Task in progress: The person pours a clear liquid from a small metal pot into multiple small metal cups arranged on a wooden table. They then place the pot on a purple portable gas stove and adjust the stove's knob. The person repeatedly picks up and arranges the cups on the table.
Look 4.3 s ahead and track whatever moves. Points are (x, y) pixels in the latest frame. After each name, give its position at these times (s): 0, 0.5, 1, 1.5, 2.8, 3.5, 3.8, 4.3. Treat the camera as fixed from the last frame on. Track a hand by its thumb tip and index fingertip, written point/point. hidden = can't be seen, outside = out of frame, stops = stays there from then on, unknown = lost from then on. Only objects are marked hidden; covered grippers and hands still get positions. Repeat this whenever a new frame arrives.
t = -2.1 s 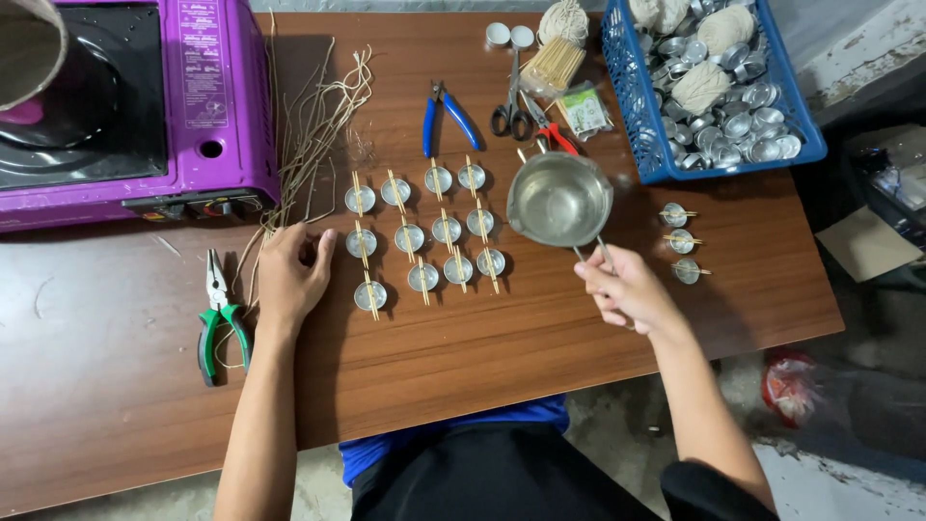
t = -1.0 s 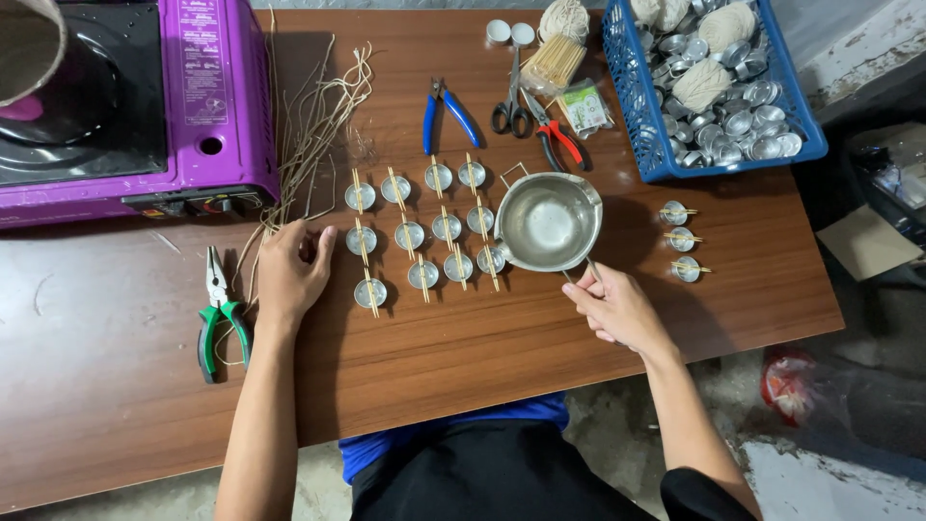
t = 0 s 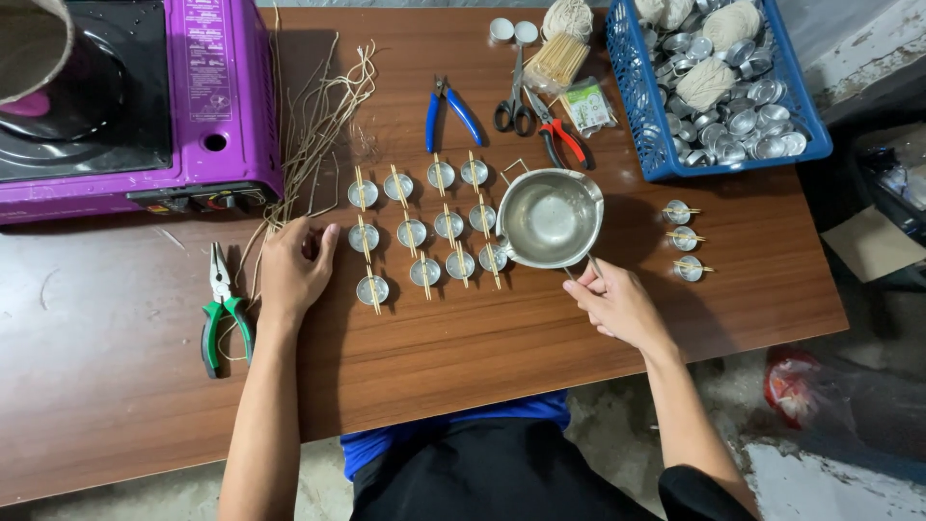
small steel pouring pot: (550, 219) (551, 218) (553, 208) (535, 95) (486, 65) stops
right hand: (571, 288)/(577, 295) (571, 288)/(577, 294) (571, 274)/(579, 284) (556, 162)/(572, 167) (522, 115)/(538, 109) (655, 165)/(654, 160) (694, 235)/(716, 217) (662, 229)/(689, 210)

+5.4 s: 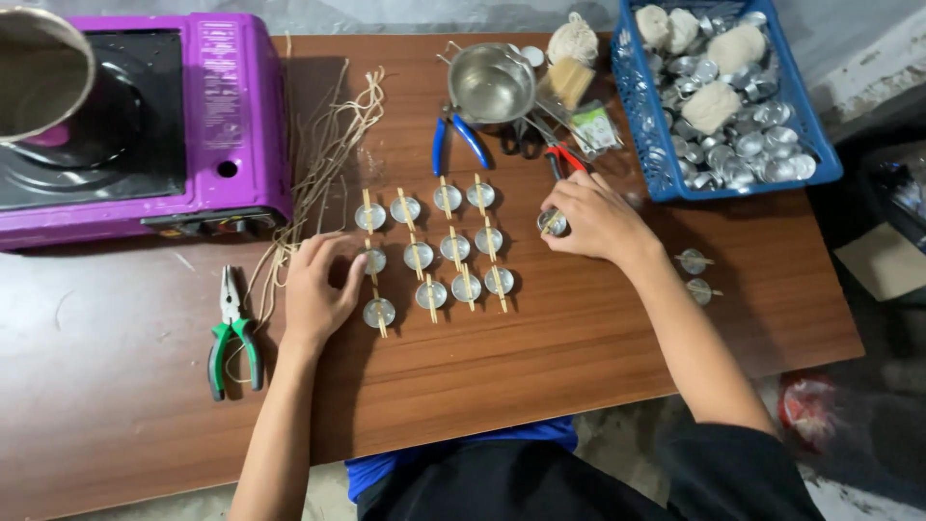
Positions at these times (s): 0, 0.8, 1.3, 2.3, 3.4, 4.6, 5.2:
small steel pouring pot: (491, 85) (491, 85) (491, 85) (491, 85) (494, 80) (560, 146) (554, 149)
small metal cup with wick sticks: (553, 221) (514, 196) (512, 196) (506, 190) stops
left hand: (366, 256)/(356, 248) (396, 207)/(393, 189) (372, 211)/(373, 197) (356, 202)/(355, 191) (379, 197)/(387, 197) (398, 217)/(396, 214) (394, 217)/(393, 214)
right hand: (546, 242)/(548, 213) (525, 222)/(518, 174) (522, 213)/(528, 195) (519, 203)/(520, 188) (526, 129)/(537, 139) (579, 215)/(585, 223) (577, 217)/(582, 227)

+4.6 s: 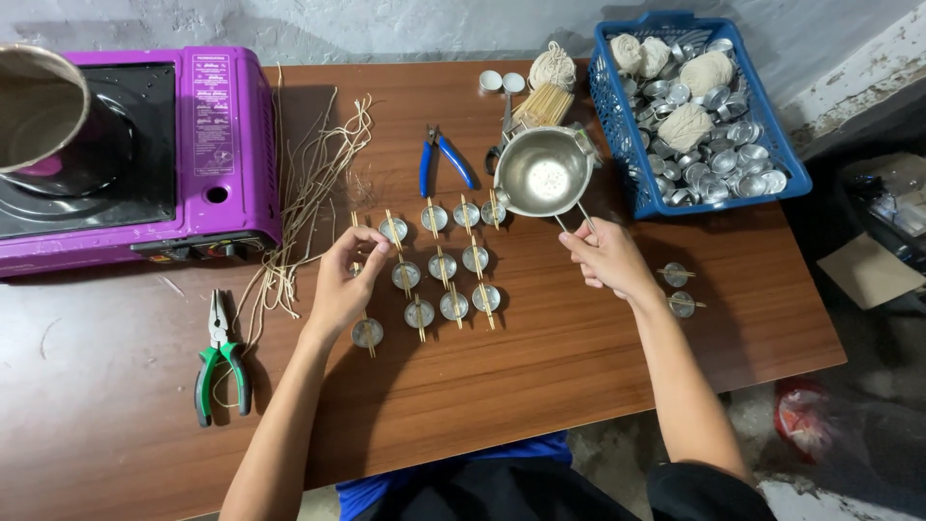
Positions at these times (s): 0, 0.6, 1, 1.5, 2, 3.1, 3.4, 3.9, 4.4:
small steel pouring pot: (543, 172) (538, 175) (537, 175) (537, 175) (518, 119) (482, 110) stops
left hand: (387, 244)/(386, 241) (384, 244)/(383, 241) (383, 244)/(382, 241) (382, 243)/(382, 240) (382, 243)/(381, 240) (406, 248)/(404, 242) (483, 267)/(478, 263) (582, 357)/(588, 336) (571, 359)/(582, 334)
right hand: (564, 238)/(570, 246) (562, 240)/(567, 249) (561, 239)/(567, 248) (562, 236)/(568, 244) (541, 181)/(559, 191) (503, 173)/(525, 162) (526, 182)/(563, 156) (680, 300)/(709, 275) (668, 318)/(697, 297)

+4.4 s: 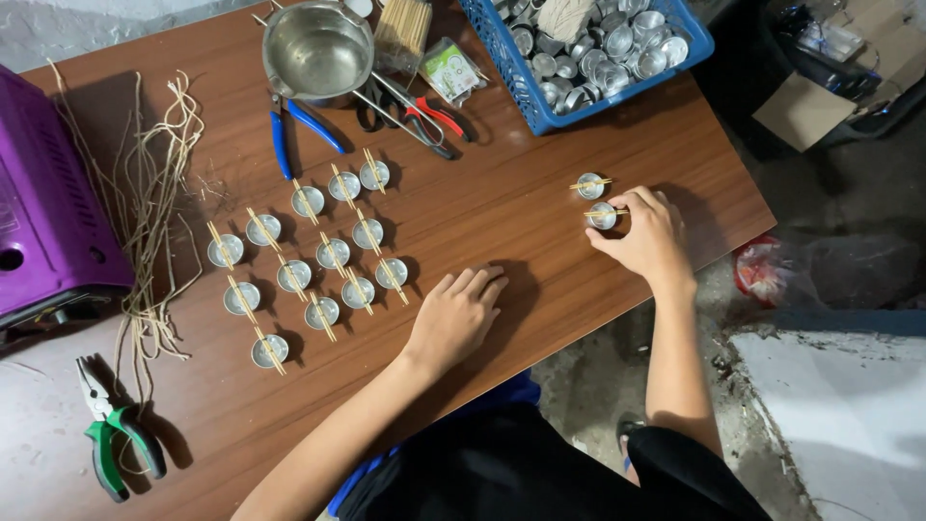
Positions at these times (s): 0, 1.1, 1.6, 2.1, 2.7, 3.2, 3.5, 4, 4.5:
small metal cup with wick sticks: (602, 216) (415, 223) (405, 227) (405, 228) (408, 229) (405, 230) (406, 229) (403, 227) (400, 223)
left hand: (497, 313)/(502, 283) (259, 332)/(250, 314) (187, 328)/(181, 330) (196, 330)/(190, 324) (199, 329)/(193, 324) (200, 330)/(193, 326) stops
right hand: (589, 238)/(613, 208) (428, 245)/(409, 212) (420, 247)/(390, 211) (419, 257)/(409, 203) (410, 257)/(394, 206) (424, 256)/(398, 199) (420, 243)/(407, 213) (414, 239)/(405, 216) (406, 126)/(426, 83)

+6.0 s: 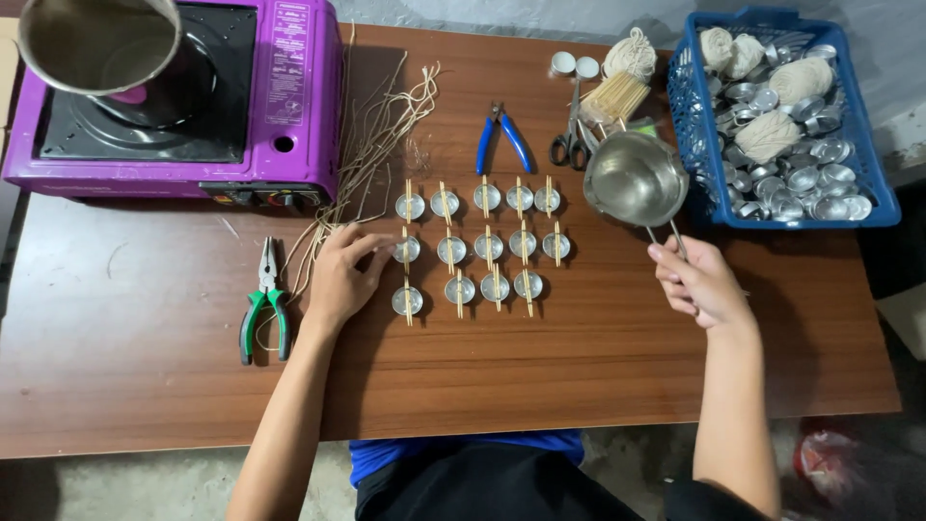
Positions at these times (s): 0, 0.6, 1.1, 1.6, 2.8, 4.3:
small steel pouring pot: (635, 179) (635, 218) (625, 220) stops
left hand: (391, 250)/(394, 244) (390, 253)/(396, 250) (386, 248)/(368, 256) (390, 249)/(373, 254) (389, 253)/(378, 243) (388, 252)/(378, 242)
right hand: (653, 248)/(663, 263) (647, 285)/(652, 297) (636, 286)/(642, 300) (635, 284)/(641, 298) (630, 285)/(634, 297) (630, 289)/(632, 297)

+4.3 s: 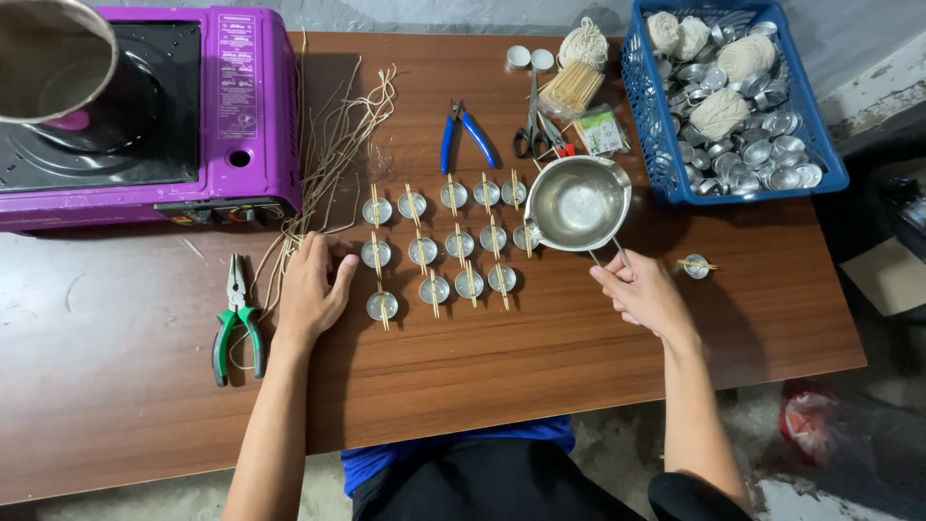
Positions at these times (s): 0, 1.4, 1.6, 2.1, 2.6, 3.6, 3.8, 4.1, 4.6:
small steel pouring pot: (579, 204) (534, 88) (517, 79) stops
small metal cup with wick sticks: (696, 266) (696, 266) (696, 266) (696, 266) (696, 266) (696, 266) (700, 266) (692, 270) (591, 286)
left hand: (356, 256)/(345, 246) (358, 256)/(347, 247) (360, 258)/(347, 247) (352, 257)/(348, 251) (353, 256)/(344, 252) (566, 353)/(568, 346) (571, 379)/(569, 374) (567, 381)/(565, 378) (505, 384)/(502, 377)
right hand: (598, 271)/(601, 279) (554, 156)/(570, 168) (541, 144)/(554, 153) (537, 146)/(547, 152) (532, 149)/(562, 138) (688, 290)/(708, 256) (688, 286)/(704, 258) (681, 289)/(693, 261) (595, 303)/(583, 277)

